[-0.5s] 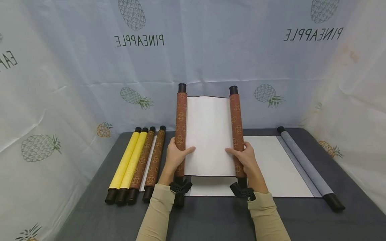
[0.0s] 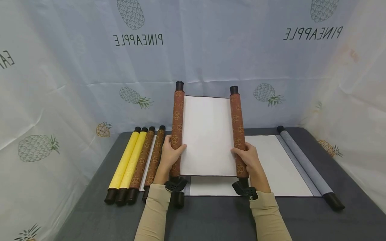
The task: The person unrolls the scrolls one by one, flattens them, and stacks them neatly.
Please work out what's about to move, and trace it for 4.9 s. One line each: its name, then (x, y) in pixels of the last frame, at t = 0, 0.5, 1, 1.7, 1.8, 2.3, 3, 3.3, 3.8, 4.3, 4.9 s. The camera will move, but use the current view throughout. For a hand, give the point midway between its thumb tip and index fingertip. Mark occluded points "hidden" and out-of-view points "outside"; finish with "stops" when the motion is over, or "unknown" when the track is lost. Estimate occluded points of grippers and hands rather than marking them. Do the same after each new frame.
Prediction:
left hand: (180, 141) (179, 141) (176, 139) (178, 141) (178, 141) (176, 141) (174, 141) (174, 142) (170, 140) stops
right hand: (235, 147) (240, 146) (243, 145) (247, 146) (247, 146) (249, 146) (253, 145) (255, 145) (256, 143) (258, 141) (260, 143)

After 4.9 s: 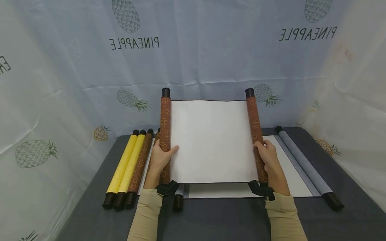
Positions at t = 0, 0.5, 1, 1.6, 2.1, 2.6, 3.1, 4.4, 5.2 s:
left hand: (167, 143) (167, 143) (164, 143) (164, 143) (158, 142) (157, 140) (159, 140) (156, 144) (157, 145)
right hand: (258, 143) (256, 146) (258, 146) (260, 145) (262, 143) (266, 142) (268, 140) (268, 147) (269, 147)

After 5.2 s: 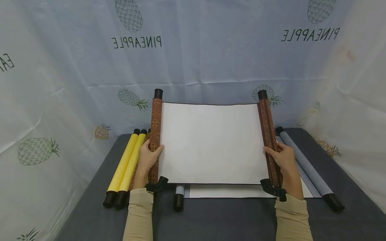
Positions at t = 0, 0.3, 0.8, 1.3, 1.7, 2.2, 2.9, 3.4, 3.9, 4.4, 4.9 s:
left hand: (158, 144) (158, 143) (154, 141) (156, 142) (154, 144) (153, 143) (154, 142) (153, 141) (149, 136) (154, 140) (154, 142)
right hand: (270, 147) (273, 146) (274, 145) (275, 143) (278, 144) (279, 143) (281, 143) (281, 144) (285, 143) (285, 144) (288, 144)

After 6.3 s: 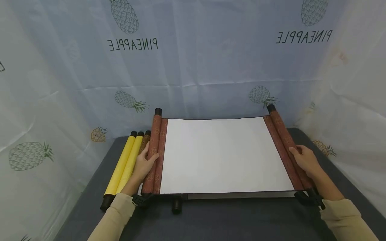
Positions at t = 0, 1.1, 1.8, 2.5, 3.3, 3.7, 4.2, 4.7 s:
brown patterned scroll: (221, 155) (225, 161) (227, 164) stops
left hand: (152, 148) (160, 158) (164, 161) (167, 163) (162, 166) (151, 164) (133, 169) (132, 173)
right hand: (299, 147) (297, 157) (294, 161) (293, 162) (293, 162) (267, 156) (209, 172) (165, 185)

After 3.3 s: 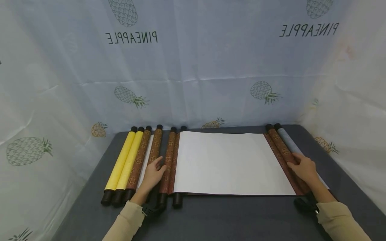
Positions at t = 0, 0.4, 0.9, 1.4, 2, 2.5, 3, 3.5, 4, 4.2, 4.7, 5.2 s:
brown patterned scroll: (146, 160) (146, 160) (146, 160) (146, 160) (149, 159) (149, 159) (149, 158) (151, 159) (156, 160) (158, 157) (166, 150) (180, 139)
left hand: (162, 163) (150, 161) (132, 165) (131, 168) (139, 170) (137, 169) (134, 166) (138, 168) (147, 171) (150, 170) (162, 165) (176, 154)
right hand: (294, 159) (267, 153) (208, 168) (164, 181) (146, 183) (148, 181) (149, 175) (150, 173) (160, 172) (164, 170) (176, 165) (191, 158)

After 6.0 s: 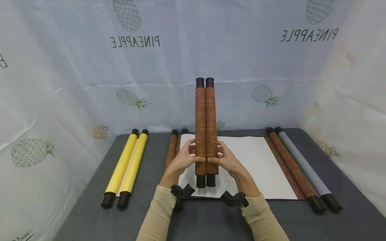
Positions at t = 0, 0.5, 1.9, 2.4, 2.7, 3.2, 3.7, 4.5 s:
right hand: (210, 150) (214, 147) (218, 146) (220, 148) (219, 149) (215, 146) (219, 149) (222, 149)

